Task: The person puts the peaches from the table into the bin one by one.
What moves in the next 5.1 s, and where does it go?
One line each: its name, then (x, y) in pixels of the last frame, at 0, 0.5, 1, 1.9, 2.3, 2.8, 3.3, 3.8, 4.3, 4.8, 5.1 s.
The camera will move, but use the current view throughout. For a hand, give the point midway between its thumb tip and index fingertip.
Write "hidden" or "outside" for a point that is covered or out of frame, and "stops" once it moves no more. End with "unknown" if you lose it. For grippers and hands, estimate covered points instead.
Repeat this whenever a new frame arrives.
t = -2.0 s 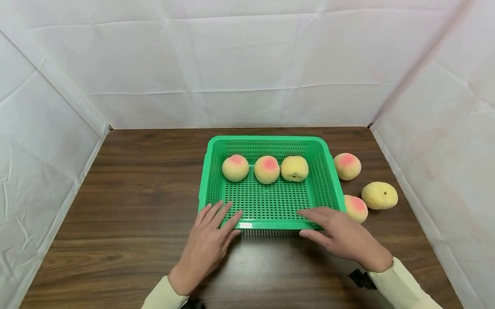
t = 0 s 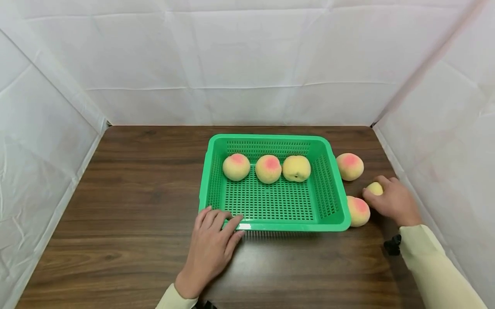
yellow peach: (377, 193) (379, 191) (382, 188) (368, 170) (342, 164) (299, 167) (264, 173) (241, 186) (235, 192) (233, 197) (233, 199)
right hand: (367, 187) (370, 185) (373, 182) (356, 165) (331, 162) (291, 165) (258, 177) (237, 190) (226, 196) (225, 204) (225, 206)

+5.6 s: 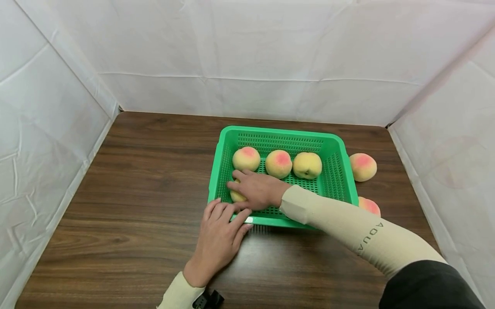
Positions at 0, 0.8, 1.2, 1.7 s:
right hand: (232, 196) (232, 189) (233, 185) (263, 164)

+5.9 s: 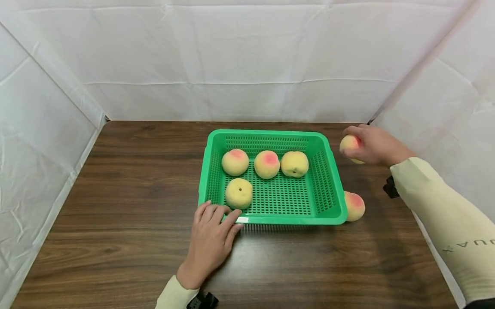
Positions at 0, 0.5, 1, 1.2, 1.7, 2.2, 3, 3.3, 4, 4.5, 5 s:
pink-blushed peach: (352, 149) (334, 149) (302, 159) (291, 166) (274, 180) (267, 191) (266, 196) (267, 197) (267, 197) (271, 196) (271, 196)
right hand: (342, 146) (324, 148) (295, 160) (283, 167) (267, 182) (261, 193) (259, 201) (259, 201) (260, 201) (260, 198) (272, 190)

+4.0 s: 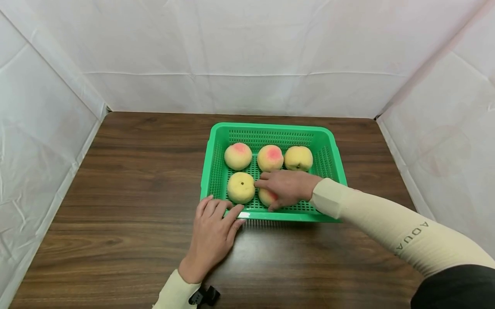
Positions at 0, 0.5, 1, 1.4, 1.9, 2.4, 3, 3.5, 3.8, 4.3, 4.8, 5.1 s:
pink-blushed peach: (362, 209) (362, 209) (362, 209) (362, 209) (362, 209) (362, 209) (361, 206) (361, 204) (366, 199) (374, 194) (377, 186) (370, 181)
right hand: (263, 197) (263, 194) (275, 186) (295, 181) (341, 182) (346, 192) (335, 202) (337, 202) (347, 194) (357, 188) (358, 182) (352, 178)

